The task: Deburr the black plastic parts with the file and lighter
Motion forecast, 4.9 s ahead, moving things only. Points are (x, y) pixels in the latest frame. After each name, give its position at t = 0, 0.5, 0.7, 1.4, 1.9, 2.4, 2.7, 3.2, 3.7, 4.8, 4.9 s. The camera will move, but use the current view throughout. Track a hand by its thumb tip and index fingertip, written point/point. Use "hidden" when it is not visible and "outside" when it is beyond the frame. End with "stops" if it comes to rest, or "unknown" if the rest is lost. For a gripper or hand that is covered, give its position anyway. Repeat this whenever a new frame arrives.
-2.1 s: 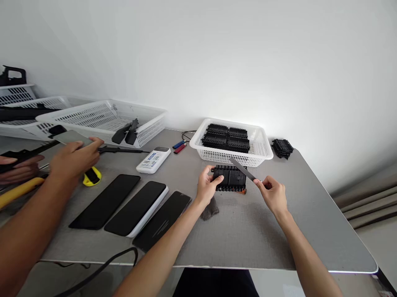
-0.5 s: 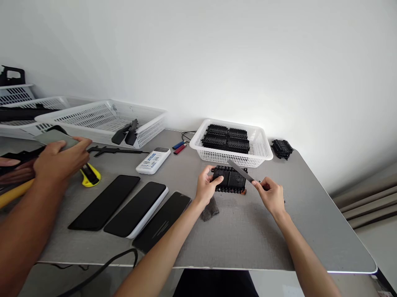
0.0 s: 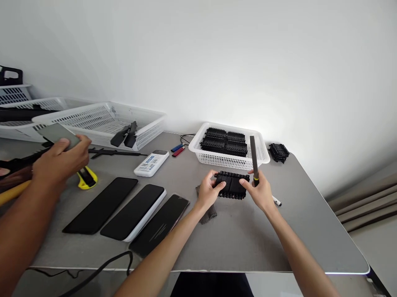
black ribbed plastic part: (232, 185) (233, 186) (231, 183) (236, 186) (237, 195) (227, 185) (224, 183) (224, 183) (221, 181) (224, 183) (227, 186)
metal file with black and yellow handle: (255, 167) (256, 173) (254, 174) (261, 176) (260, 174) (247, 182) (238, 186) (235, 187) (242, 184) (250, 181) (247, 184)
left hand: (227, 182)/(220, 177) (229, 183)/(222, 177) (226, 180)/(219, 172) (224, 176)/(226, 168) (236, 195)/(237, 178) (229, 181)/(227, 177) (226, 179)/(222, 174) (225, 179)/(221, 176) (223, 178)/(219, 177) (226, 181)/(218, 182) (230, 184)/(220, 185)
right hand: (244, 180)/(250, 177) (247, 179)/(248, 177) (246, 181)/(246, 184) (250, 178)/(250, 184) (253, 178)/(252, 186) (239, 186)/(242, 195) (238, 187)/(243, 203) (236, 188)/(243, 204) (243, 186)/(249, 201) (247, 180)/(243, 188) (245, 180)/(237, 190)

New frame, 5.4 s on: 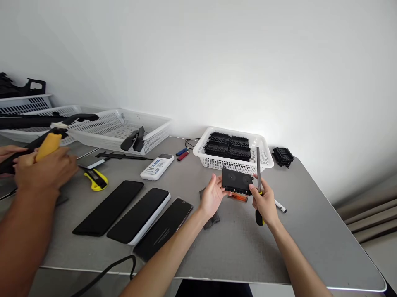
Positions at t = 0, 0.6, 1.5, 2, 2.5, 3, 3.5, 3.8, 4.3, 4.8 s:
black ribbed plastic part: (237, 181) (233, 184) (232, 176) (235, 179) (232, 178) (225, 174) (224, 177) (223, 177) (234, 186) (230, 185)
metal file with black and yellow handle: (259, 183) (251, 187) (250, 193) (251, 193) (254, 192) (260, 187) (260, 190) (264, 186) (255, 188) (257, 192)
left hand: (217, 173)/(228, 179) (228, 180)/(230, 177) (227, 184)/(226, 168) (228, 186)/(229, 170) (227, 184)/(226, 168) (220, 175)/(220, 168) (219, 176)/(219, 170) (218, 176)/(218, 170) (233, 185)/(227, 174) (228, 185)/(222, 182)
right hand: (250, 184)/(252, 176) (245, 190)/(250, 174) (246, 190)/(258, 204) (247, 190)/(257, 203) (249, 190)/(260, 203) (256, 186)/(267, 199) (255, 188)/(268, 200) (262, 184)/(270, 198) (244, 190)/(246, 194) (253, 189)/(266, 201)

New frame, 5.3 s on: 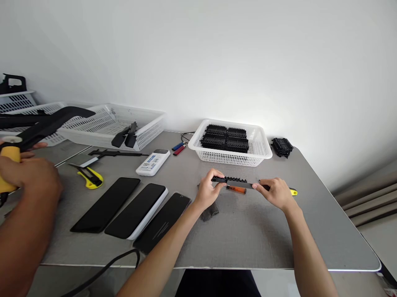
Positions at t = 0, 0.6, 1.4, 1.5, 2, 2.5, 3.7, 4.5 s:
metal file with black and yellow handle: (258, 187) (257, 188) (252, 181) (252, 181) (253, 184) (253, 181) (254, 187) (252, 184)
left hand: (224, 181)/(221, 180) (222, 182)/(221, 180) (229, 181)/(225, 178) (227, 180)/(223, 179) (221, 173)/(220, 164) (221, 180)/(216, 179) (217, 185)/(216, 182) (217, 188)/(221, 187)
right hand: (252, 185)/(269, 194) (251, 185)/(267, 195) (240, 184)/(244, 187) (239, 184)/(244, 188) (243, 189)/(242, 188) (249, 182)/(250, 186) (248, 185)/(262, 196) (239, 189)/(258, 193)

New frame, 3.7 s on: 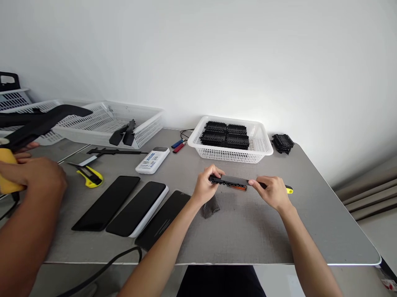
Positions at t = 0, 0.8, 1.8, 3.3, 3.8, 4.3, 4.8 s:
black ribbed plastic part: (228, 183) (229, 184) (223, 172) (218, 164) (218, 165) (218, 165) (224, 172)
metal file with black and yellow handle: (254, 183) (252, 180) (259, 180) (262, 192) stops
left hand: (217, 181)/(216, 179) (217, 184)/(221, 183) (216, 177)/(214, 177) (213, 165)/(206, 162) (215, 165)/(206, 162) (215, 166)/(206, 162) (220, 167)/(216, 162)
right hand: (248, 181)/(263, 192) (240, 185)/(259, 189) (257, 180)/(262, 190) unknown

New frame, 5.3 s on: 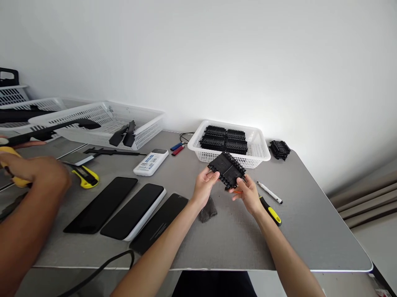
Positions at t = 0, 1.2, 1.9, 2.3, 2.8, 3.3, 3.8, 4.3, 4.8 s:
black ribbed plastic part: (226, 171) (217, 180) (223, 169) (221, 177) (223, 175) (222, 174) (227, 179) (232, 172) (229, 187)
left hand: (221, 172)/(220, 164) (212, 169)/(211, 168) (220, 172)/(216, 166) (214, 168)/(215, 167) (222, 173)/(223, 165) (223, 174)/(219, 166) (224, 181)/(224, 186) (223, 173)/(224, 167) (224, 173)/(225, 172)
right hand: (236, 178)/(236, 178) (236, 180)/(233, 177) (237, 180)/(235, 178) (239, 179)/(234, 176) (235, 181)/(234, 185) (236, 180)/(233, 184) (242, 178)/(239, 171) (238, 182)/(247, 175) (250, 173)/(241, 175)

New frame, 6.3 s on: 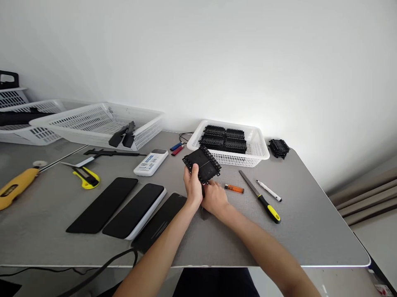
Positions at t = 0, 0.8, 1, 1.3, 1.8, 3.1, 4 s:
black ribbed plastic part: (202, 164) (221, 175) (221, 175) (220, 176) (218, 174) (220, 177) (218, 174)
small gray sanding cloth: (205, 210) (235, 180) (241, 175) (227, 171) (241, 167) (223, 165) (221, 184)
left hand: (196, 163)/(198, 161) (212, 166)/(226, 166) (209, 166)/(226, 165) (209, 166)/(226, 165) (205, 164)/(222, 163) (209, 167)/(226, 164) (204, 166)/(222, 169)
right hand: (203, 195)/(201, 189) (235, 176)/(230, 166) (244, 170)/(241, 159) (237, 176)/(227, 161) (246, 173)/(238, 160) (231, 174)/(224, 161) (232, 197)/(223, 184)

